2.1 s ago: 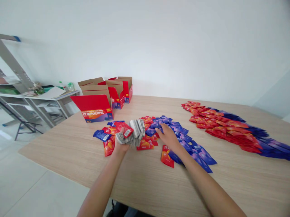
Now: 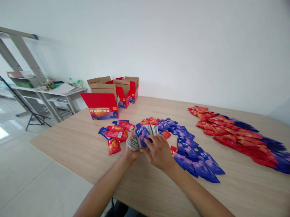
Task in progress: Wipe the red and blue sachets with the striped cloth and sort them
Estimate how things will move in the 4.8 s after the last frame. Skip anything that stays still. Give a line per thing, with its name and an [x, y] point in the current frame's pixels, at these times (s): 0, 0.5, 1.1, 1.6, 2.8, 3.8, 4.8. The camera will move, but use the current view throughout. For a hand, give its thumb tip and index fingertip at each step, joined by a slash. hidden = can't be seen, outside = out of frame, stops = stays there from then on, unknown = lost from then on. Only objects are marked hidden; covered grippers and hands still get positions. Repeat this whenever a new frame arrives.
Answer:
striped cloth: [135, 141] [144, 155] [146, 140] [147, 150] [145, 142] [142, 147] [146, 156]
blue sachet: [143, 135] [152, 132] [145, 136] [149, 145] [145, 153] [151, 133] [152, 135]
left hand: [134, 131]/[143, 132] [146, 136]/[156, 139] [136, 133]/[143, 137] [143, 135]/[151, 141] [137, 133]/[146, 136] [140, 133]/[150, 134] [151, 143]/[158, 142]
right hand: [143, 147]/[144, 141] [147, 143]/[147, 131] [134, 160]/[139, 142] [143, 152]/[143, 135] [136, 166]/[141, 138] [153, 137]/[151, 128] [141, 150]/[147, 131]

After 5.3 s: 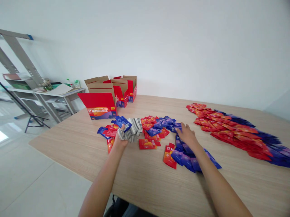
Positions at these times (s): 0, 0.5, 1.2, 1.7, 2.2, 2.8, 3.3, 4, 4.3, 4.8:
striped cloth: [132, 131] [136, 131] [147, 140] [146, 143] [143, 150] [140, 141] [142, 150] [144, 137] [146, 136] [136, 142]
blue sachet: [123, 123] [108, 129] stops
blue sachet: [180, 134] [180, 133] [180, 131] [152, 127] [148, 135] [143, 132] [146, 141] [138, 135] [137, 134] [143, 136]
left hand: [125, 125]/[130, 124] [130, 127]/[130, 123] [139, 133]/[146, 132] [138, 132]/[148, 133] [143, 133]/[154, 136] [135, 131]/[144, 133] [142, 134]/[152, 132] [132, 130]/[143, 133] [133, 130]/[141, 134] [137, 131]/[145, 131]
right hand: [176, 127]/[180, 123] [179, 134]/[181, 132] [179, 133]/[179, 132] [158, 130]/[157, 131] [143, 149]/[147, 131] [134, 164]/[141, 136] [136, 159]/[143, 132] [138, 155]/[134, 141] [139, 156]/[135, 141] [146, 143]/[142, 136]

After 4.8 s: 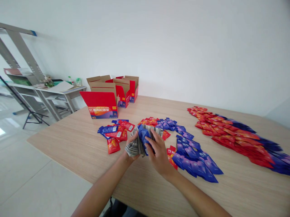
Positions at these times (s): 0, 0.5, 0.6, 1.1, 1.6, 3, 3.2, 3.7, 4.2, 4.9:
striped cloth: [137, 143] [137, 147] [144, 156] [145, 138] [144, 152] [124, 126] [127, 126] [136, 130] [149, 143] [143, 150]
blue sachet: [145, 137] [146, 132] [152, 131] [141, 147] [151, 139] [122, 125] [122, 123] [107, 124] stops
red sachet: [172, 156] [172, 156] [172, 156] [172, 156] [172, 156] [169, 164] [168, 159] [168, 139] [173, 142] [151, 139]
left hand: [138, 132]/[146, 132] [138, 133]/[150, 134] [145, 136]/[157, 138] [133, 131]/[138, 134] [144, 136]/[154, 137] [116, 120]/[119, 117] [121, 121]/[123, 118] [129, 127]/[133, 122] [140, 133]/[150, 134] [139, 133]/[153, 135]
right hand: [148, 145]/[144, 138] [142, 149]/[143, 135] [146, 144]/[147, 130] [132, 163]/[134, 142] [138, 155]/[144, 133] [168, 171]/[160, 145] [163, 162]/[161, 153] [172, 143]/[167, 145] [170, 136]/[174, 141] [145, 143]/[152, 131]

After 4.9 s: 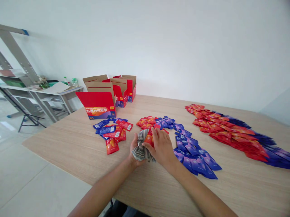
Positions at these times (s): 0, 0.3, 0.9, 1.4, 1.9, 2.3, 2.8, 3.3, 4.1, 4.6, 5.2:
striped cloth: [142, 149] [139, 148] [139, 150] [138, 144] [136, 143] [135, 141] [144, 155] [143, 137] [139, 146] [149, 154] [121, 127]
red sachet: [150, 138] [145, 143] [146, 142] [144, 145] [137, 151] [146, 135] [148, 134] [141, 152] [144, 136] [150, 135] [112, 126]
left hand: [138, 132]/[151, 134] [137, 133]/[149, 134] [139, 132]/[149, 132] [135, 132]/[145, 135] unknown
right hand: [144, 142]/[150, 130] [139, 151]/[144, 134] [140, 149]/[141, 133] [138, 158]/[139, 138] [132, 164]/[131, 145] [150, 138]/[145, 134] [145, 143]/[146, 130] [133, 170]/[134, 142] [138, 153]/[137, 137] [155, 133]/[152, 125] [141, 154]/[139, 143]

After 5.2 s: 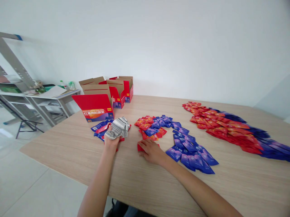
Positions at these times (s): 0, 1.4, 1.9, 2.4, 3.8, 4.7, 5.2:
striped cloth: [119, 128] [137, 148] [138, 149] hidden [147, 137] [135, 143] [137, 147]
red sachet: [110, 128] [100, 130] stops
red sachet: [143, 146] [141, 144] [144, 140] [142, 144] [136, 140] [142, 141] [142, 143]
left hand: [113, 124]/[114, 120] [137, 134]/[146, 134] [138, 134]/[147, 133] unknown
right hand: [140, 154]/[138, 143] [137, 150]/[141, 133] [141, 145]/[142, 132] [133, 159]/[134, 140] [142, 149]/[137, 145] [137, 155]/[140, 134] [135, 158]/[140, 133]

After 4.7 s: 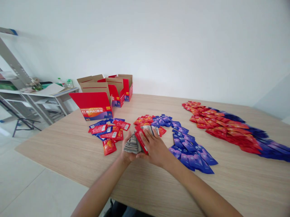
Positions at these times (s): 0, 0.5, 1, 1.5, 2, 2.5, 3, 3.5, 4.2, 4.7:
striped cloth: [134, 143] [136, 147] [145, 141] [128, 130] [148, 143] [146, 142] [138, 150] [135, 142] [141, 136] [139, 148]
red sachet: [141, 140] [141, 143] [137, 125] [118, 124] [128, 128] stops
blue sachet: [179, 135] [179, 135] [179, 135] [179, 135] [180, 133] [158, 127] [145, 141] [142, 133] [139, 148] [141, 132]
left hand: [131, 131]/[141, 132] [138, 134]/[146, 135] [139, 133]/[141, 131] [118, 125]/[125, 123] [140, 134]/[146, 136] [136, 132]/[146, 134] [140, 135]/[149, 135] [131, 132]/[139, 133] [131, 132]/[138, 135] [137, 135]/[143, 136]
right hand: [136, 155]/[139, 133] [133, 158]/[139, 132] [154, 131]/[156, 118] [178, 131]/[183, 129] [179, 133]/[181, 133] [165, 129]/[164, 129] [137, 147]/[141, 132] [131, 163]/[136, 138] [130, 166]/[134, 141] [138, 147]/[136, 136]

